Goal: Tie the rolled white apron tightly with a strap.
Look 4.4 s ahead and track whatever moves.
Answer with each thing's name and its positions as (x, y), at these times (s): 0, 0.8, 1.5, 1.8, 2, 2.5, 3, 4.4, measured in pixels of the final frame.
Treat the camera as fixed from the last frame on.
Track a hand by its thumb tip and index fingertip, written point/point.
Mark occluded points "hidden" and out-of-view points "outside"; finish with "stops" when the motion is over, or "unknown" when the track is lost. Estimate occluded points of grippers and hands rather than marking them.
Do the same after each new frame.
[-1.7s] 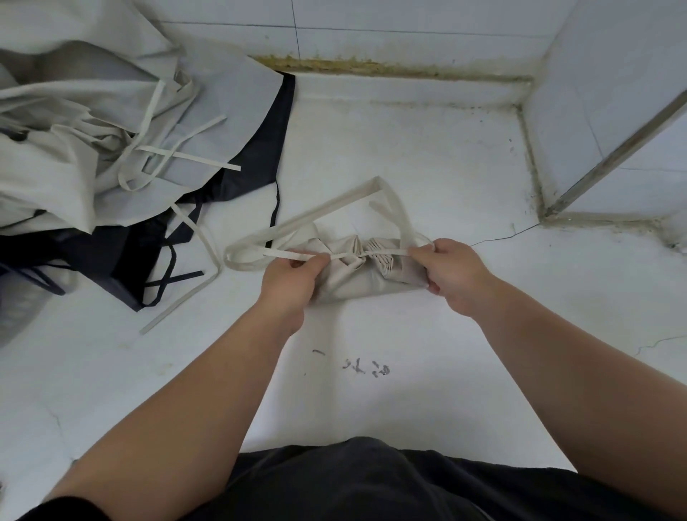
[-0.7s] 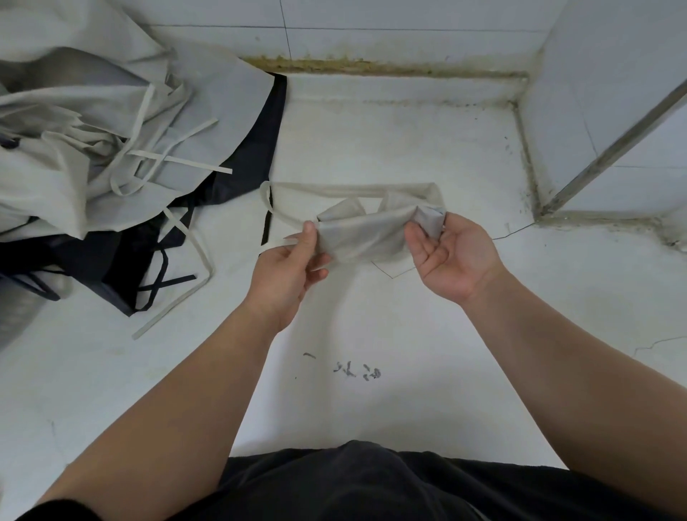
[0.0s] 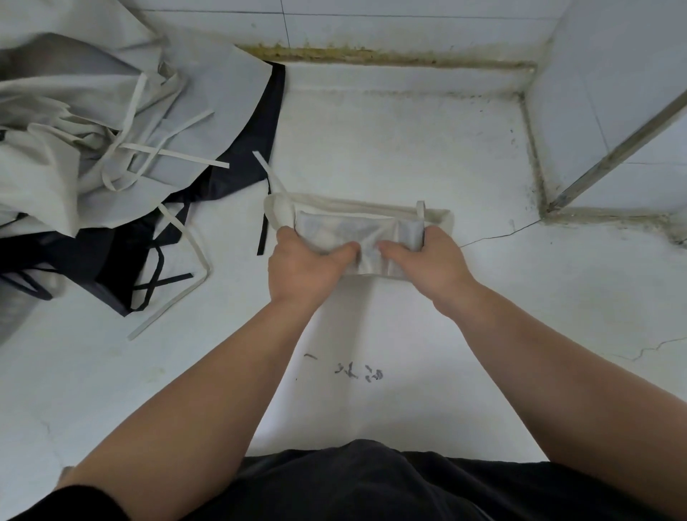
rolled white apron with straps: (363, 241) (384, 248) (367, 254) (369, 257) (366, 261) (362, 266) (362, 268) (369, 275)
left hand: (354, 238)/(307, 237) (366, 242)/(353, 264) (354, 237)/(359, 245) (355, 232)/(369, 226) (354, 227)/(357, 225) (355, 233)/(359, 229) (353, 237)/(362, 235) (360, 251)/(369, 247)
right hand: (377, 239)/(396, 242) (391, 243)/(408, 231) (380, 220)/(365, 215) (376, 224)/(358, 225) (366, 233)/(358, 227) (361, 232)/(360, 232) (364, 237)/(363, 227) (378, 239)/(387, 225)

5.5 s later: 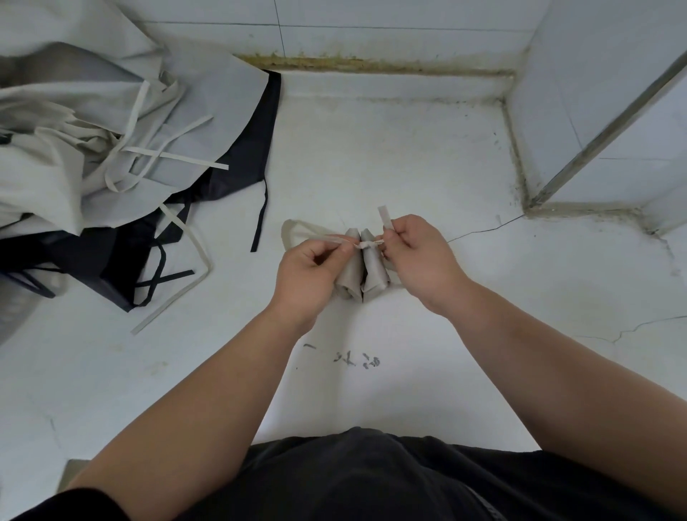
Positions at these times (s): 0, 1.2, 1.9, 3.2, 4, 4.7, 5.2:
rolled white apron with straps: (364, 269) (381, 271) (364, 274) (378, 278) (374, 279) (368, 266) (361, 264)
left hand: (347, 246)/(356, 245) (355, 240)/(363, 254) (363, 246)/(379, 244) (375, 245)/(369, 239) (368, 248)/(376, 245) (346, 253)/(344, 255) (340, 256)/(336, 257)
right hand: (386, 227)/(381, 237) (394, 228)/(402, 254) (365, 235)/(357, 241) (374, 228)/(385, 237) (384, 254)/(389, 257) (401, 231)/(395, 229) (401, 231)/(393, 233)

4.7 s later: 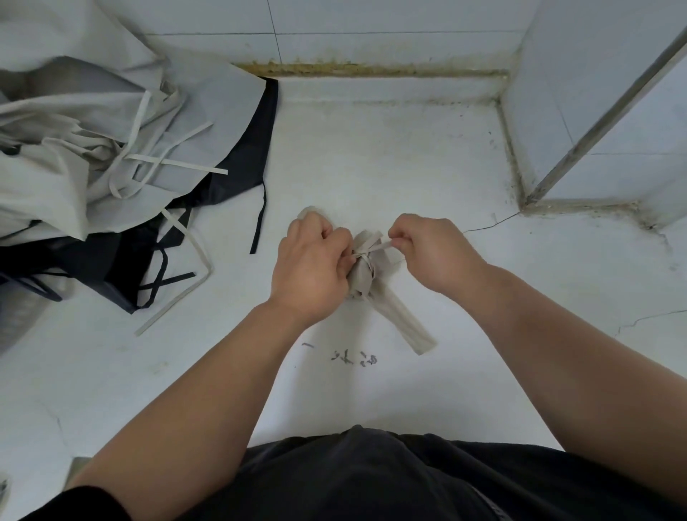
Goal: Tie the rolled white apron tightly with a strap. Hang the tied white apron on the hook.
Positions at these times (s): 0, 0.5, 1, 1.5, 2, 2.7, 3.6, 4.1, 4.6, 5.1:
rolled white apron with straps: (366, 266) (360, 264) (338, 228) (373, 264) (367, 246) outside outside outside outside hidden
left hand: (341, 252)/(340, 255) (335, 256)/(333, 257) (332, 219)/(325, 223) (368, 189)/(377, 201) (488, 126)/(472, 149) unknown
right hand: (396, 230)/(390, 229) (396, 230)/(388, 232) (368, 293)/(371, 265) (430, 230)/(419, 218) (621, 72)/(648, 92) unknown

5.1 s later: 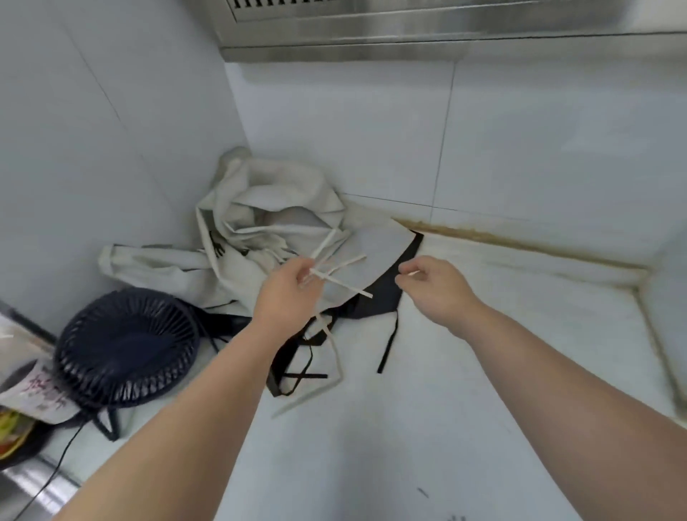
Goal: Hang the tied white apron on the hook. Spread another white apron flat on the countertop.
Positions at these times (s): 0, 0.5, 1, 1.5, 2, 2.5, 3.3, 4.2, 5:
white apron with utensil print: (266, 226) (264, 225) (333, 240) (466, 380) outside outside (421, 517) outside outside
left hand: (320, 278)/(319, 264) (252, 213)/(233, 193) (333, 217)/(332, 210) (501, 326)/(499, 283) (595, 511)/outside outside (352, 434)/(334, 417) outside unknown
right hand: (400, 273)/(397, 267) (326, 222)/(326, 220) (361, 206)/(348, 188) (518, 326)/(509, 327) outside/(604, 474) outside/(620, 505) (379, 455)/(390, 403) outside unknown

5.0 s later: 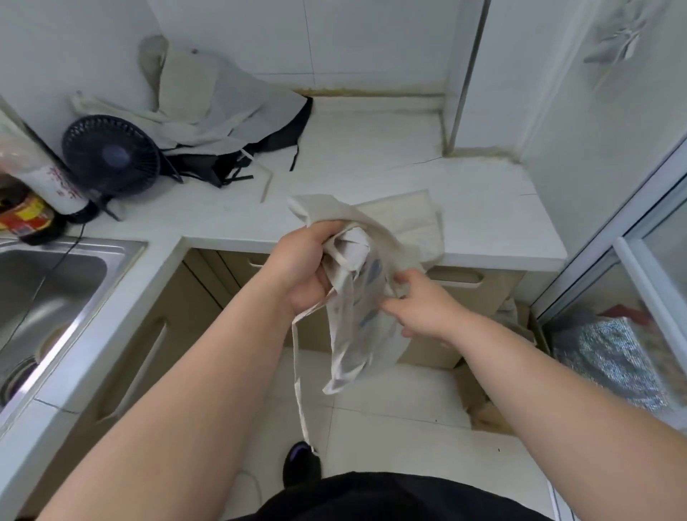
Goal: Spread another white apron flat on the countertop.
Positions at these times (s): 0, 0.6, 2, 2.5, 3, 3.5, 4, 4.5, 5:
white apron with utensil print: (363, 290) (342, 374) (347, 315) (355, 263) (344, 131) (335, 124) (348, 181) (342, 163) (341, 176)
left hand: (348, 228)/(366, 229) (304, 332)/(315, 346) (262, 264)/(262, 258) (287, 174)/(274, 160) (298, 19)/outside (310, 46)/(299, 37) (324, 129)/(319, 130) (321, 89)/(319, 89) (310, 130)/(314, 126)
right hand: (370, 298)/(390, 274) (381, 264)/(380, 257) (420, 218)/(407, 217) (424, 131)/(418, 130) outside (376, 19)/(385, 18) (363, 117)/(379, 117) (367, 90)/(373, 87) (354, 128)/(357, 130)

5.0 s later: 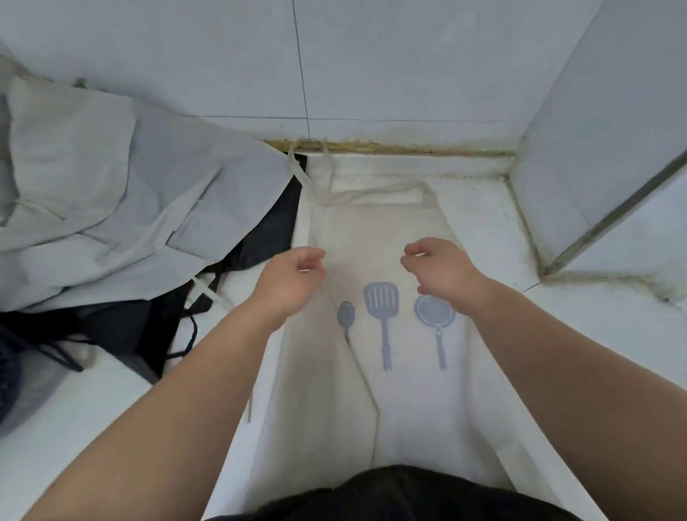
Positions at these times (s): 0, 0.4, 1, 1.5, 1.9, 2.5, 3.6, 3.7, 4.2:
white apron with utensil print: (384, 344) (404, 378) (406, 391) (397, 394) (408, 420) (406, 454) (405, 446) (405, 446) (412, 412)
left hand: (322, 260)/(326, 245) (309, 404)/(305, 369) (289, 443)/(288, 401) (295, 437)/(283, 459) (287, 497)/outside outside outside outside (412, 493)/(394, 445)
right hand: (402, 254)/(401, 247) (371, 394)/(400, 411) (383, 392)/(383, 370) (362, 421)/(388, 365) (367, 469)/(397, 382) outside/(426, 468) outside/(444, 487) outside/(466, 470) (512, 460)/(506, 446)

